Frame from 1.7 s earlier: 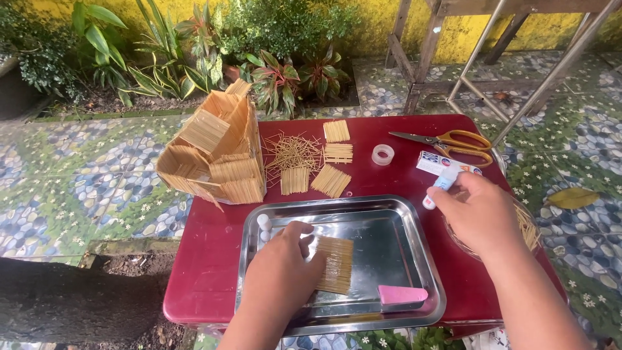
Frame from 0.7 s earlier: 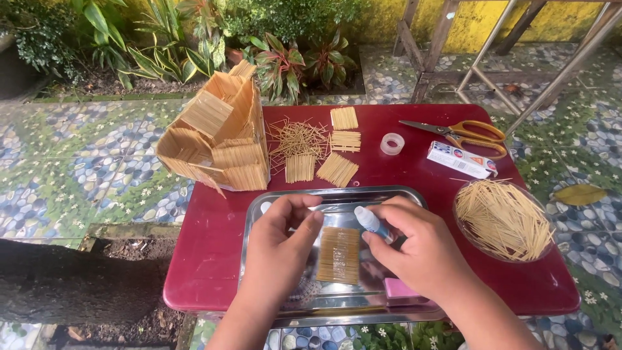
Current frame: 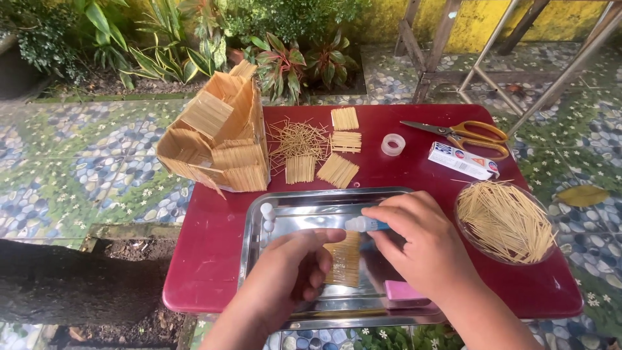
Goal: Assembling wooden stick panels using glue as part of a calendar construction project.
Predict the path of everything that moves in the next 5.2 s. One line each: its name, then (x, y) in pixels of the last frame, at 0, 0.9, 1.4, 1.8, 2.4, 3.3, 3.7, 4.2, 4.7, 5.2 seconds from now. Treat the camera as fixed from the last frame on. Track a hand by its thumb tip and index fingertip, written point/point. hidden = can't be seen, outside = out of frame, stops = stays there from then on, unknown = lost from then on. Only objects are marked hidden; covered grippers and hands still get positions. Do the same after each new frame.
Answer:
right hand: (372, 231)/(366, 212) (381, 220)/(366, 212) (382, 218)/(366, 211) stops

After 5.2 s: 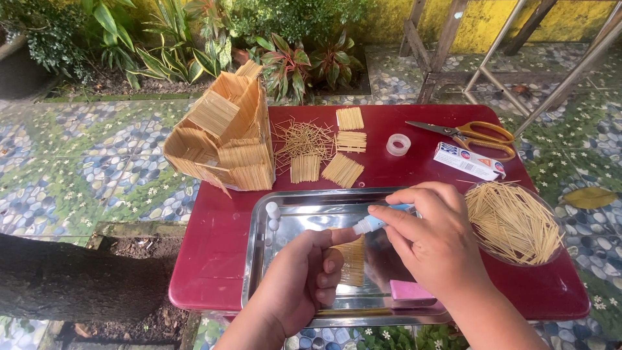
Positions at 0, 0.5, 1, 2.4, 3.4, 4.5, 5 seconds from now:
small blue and white glue bottle: (379, 220) (379, 220) (377, 221) (399, 200) (446, 170) (441, 173) (441, 173)
rectangular wooden stick panel: (352, 261) (352, 261) (352, 261) (352, 261) (352, 261) (341, 256) (338, 256)
left hand: (332, 238)/(355, 234) (331, 236)/(356, 232) (329, 235)/(355, 232) (320, 225)/(345, 224) (311, 224)/(332, 216) (326, 255)/(326, 250) (327, 261)/(328, 247)
right hand: (390, 214)/(372, 210) (392, 213)/(373, 210) (384, 222)/(374, 212) (392, 217)/(394, 201) (443, 184)/(473, 148) (355, 272)/(348, 269) (349, 275)/(341, 245)

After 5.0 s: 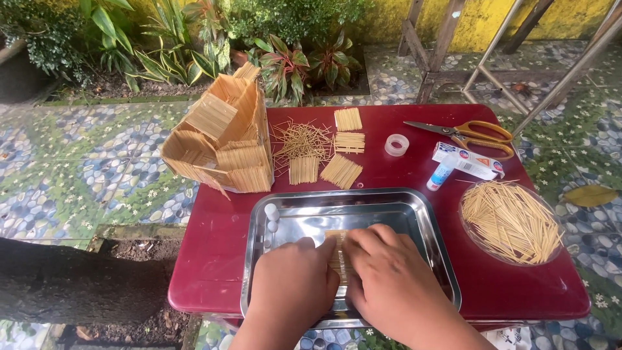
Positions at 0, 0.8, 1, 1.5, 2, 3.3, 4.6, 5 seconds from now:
left hand: (328, 263)/(329, 249) (325, 269)/(335, 234) (319, 285)/(336, 269) (321, 278)/(331, 230) (327, 312)/(326, 311) (320, 276)/(330, 232) (320, 269)/(329, 244) (329, 276)/(336, 235)
right hand: (350, 277)/(342, 247) (354, 289)/(343, 250) (355, 290)/(353, 268) (349, 296)/(346, 255) (353, 296)/(348, 246) (345, 298)/(341, 245) (346, 303)/(344, 244) (356, 290)/(339, 241)

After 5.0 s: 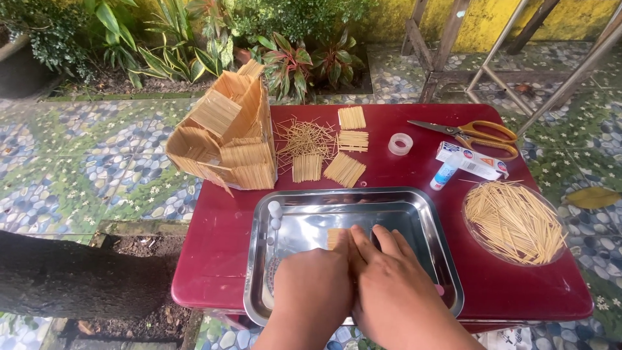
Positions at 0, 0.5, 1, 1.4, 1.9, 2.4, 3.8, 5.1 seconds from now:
rectangular wooden stick panel: (339, 243) (349, 252) (349, 253) (350, 255) (346, 246) (344, 246) (342, 249) (342, 252)
left hand: (333, 273)/(340, 232) (332, 274)/(341, 231) (326, 275)/(332, 232) (328, 274)/(336, 232) (338, 275)/(342, 231) (336, 281)/(342, 235) (333, 297)/(337, 250) (342, 302)/(346, 259)
right hand: (359, 287)/(343, 238) (358, 265)/(348, 243) (366, 273)/(355, 257) (369, 275)/(351, 251) (364, 272)/(348, 253) (365, 269)/(350, 255) (368, 281)/(356, 257) (359, 276)/(359, 270)

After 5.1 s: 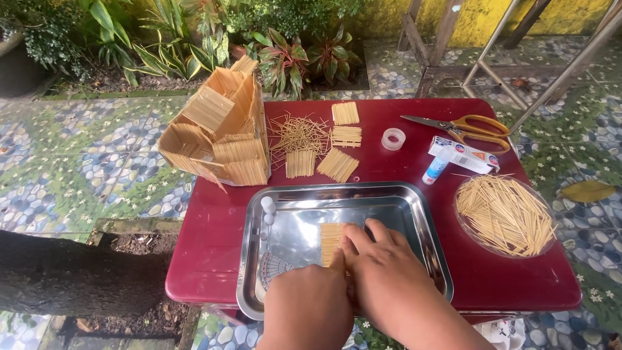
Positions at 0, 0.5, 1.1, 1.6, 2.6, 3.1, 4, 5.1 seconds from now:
left hand: (332, 295)/(337, 253) (321, 291)/(333, 262) (323, 305)/(335, 255) (312, 292)/(325, 257) (311, 302)/(327, 263) (320, 309)/(329, 290) (321, 300)/(335, 265) (326, 289)/(337, 246)
right hand: (349, 270)/(350, 264) (365, 262)/(352, 252) (360, 266)/(354, 256) (361, 266)/(349, 248) (353, 258)/(351, 255) (360, 264)/(347, 252) (361, 261)/(351, 253) (346, 251)/(355, 259)

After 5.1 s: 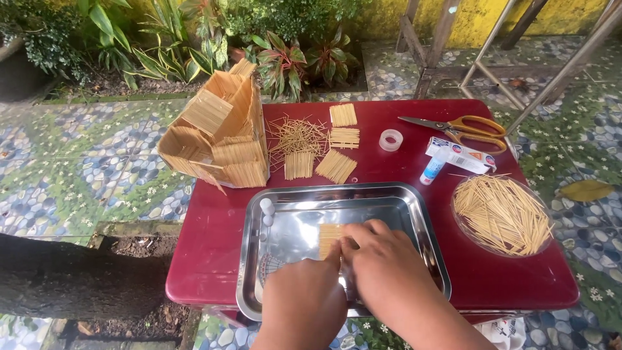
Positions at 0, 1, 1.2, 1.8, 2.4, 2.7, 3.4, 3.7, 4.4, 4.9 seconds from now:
rectangular wooden stick panel: (329, 244) (336, 243) (335, 245) (336, 246) (337, 248) (337, 248) (338, 250) (340, 249) (350, 214) (341, 216)
left hand: (324, 288)/(335, 245) (318, 271)/(331, 236) (319, 264)/(324, 246) (316, 260)/(324, 224) (317, 265)/(328, 222) (316, 260)/(326, 222) (295, 227)/(311, 206) (288, 221)/(312, 201) (304, 207)/(310, 199) (336, 220)/(337, 221)
right hand: (343, 250)/(353, 258) (366, 263)/(354, 265) (365, 266)/(362, 271) (368, 266)/(363, 272) (366, 266)/(361, 270) (368, 268)/(360, 269) (338, 258)/(344, 223) (339, 286)/(341, 218) (368, 217)/(359, 215) (355, 226)/(345, 215)

